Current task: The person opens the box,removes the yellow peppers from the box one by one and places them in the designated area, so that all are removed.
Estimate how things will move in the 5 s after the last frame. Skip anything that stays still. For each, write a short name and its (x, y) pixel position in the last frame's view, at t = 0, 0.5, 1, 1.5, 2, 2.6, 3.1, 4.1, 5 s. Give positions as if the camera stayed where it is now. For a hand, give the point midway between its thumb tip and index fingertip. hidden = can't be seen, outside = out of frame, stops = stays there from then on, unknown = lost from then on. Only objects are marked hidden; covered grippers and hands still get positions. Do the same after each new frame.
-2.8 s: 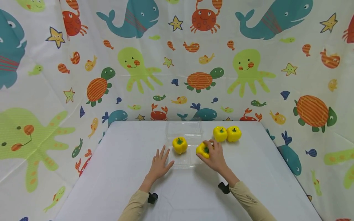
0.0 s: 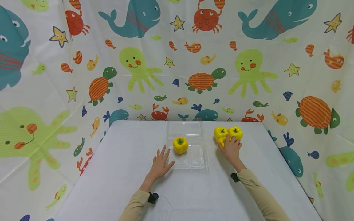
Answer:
right hand: (220, 141) (220, 142) (221, 144) (221, 146) (221, 146) (221, 146) (218, 143) (204, 143) (188, 146)

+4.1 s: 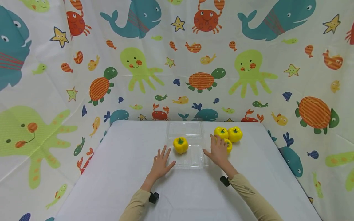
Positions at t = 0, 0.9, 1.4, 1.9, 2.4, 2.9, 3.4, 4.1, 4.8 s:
right hand: (204, 143) (188, 146) (183, 146) (179, 145) (175, 144) (174, 144) (174, 145) (175, 146) (175, 148)

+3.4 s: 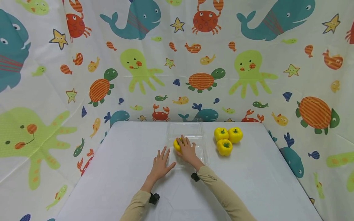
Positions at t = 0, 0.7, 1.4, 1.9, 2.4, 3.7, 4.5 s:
yellow bell pepper: (180, 145) (182, 146) (182, 148) (182, 147) (184, 146) (189, 150) (198, 154)
right hand: (173, 145) (175, 147) (175, 148) (175, 149) (177, 148) (182, 151) (190, 155)

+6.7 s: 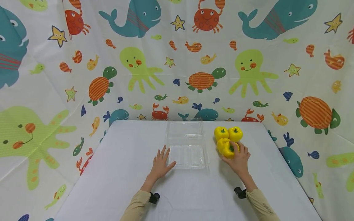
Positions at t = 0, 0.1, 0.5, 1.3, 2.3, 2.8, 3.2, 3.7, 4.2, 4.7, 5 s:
yellow bell pepper: (231, 150) (232, 149) (236, 148) (242, 144) (242, 144) (241, 145) stops
right hand: (224, 150) (225, 150) (230, 148) (237, 144) (238, 144) (236, 145) stops

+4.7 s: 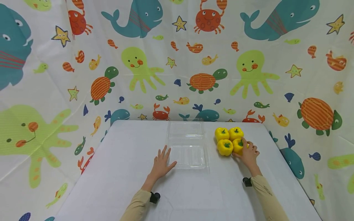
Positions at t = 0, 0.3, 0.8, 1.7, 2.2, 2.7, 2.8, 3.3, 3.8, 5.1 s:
left hand: (170, 156) (170, 156) (169, 154) (164, 145) (159, 135) (155, 131) (155, 131) (161, 134) (160, 136) (163, 137)
right hand: (236, 147) (236, 147) (234, 144) (217, 139) (211, 138) (208, 135) (208, 134) (206, 134) (204, 135) (203, 137)

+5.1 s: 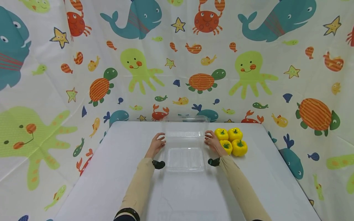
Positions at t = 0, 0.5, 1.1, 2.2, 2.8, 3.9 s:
clear plastic clamshell box: (185, 145) (184, 152) (184, 154) (185, 156) stops
left hand: (162, 138) (159, 138) (160, 138) (159, 143) (157, 150) unknown
right hand: (202, 138) (203, 138) (204, 137) (206, 147) (208, 156) unknown

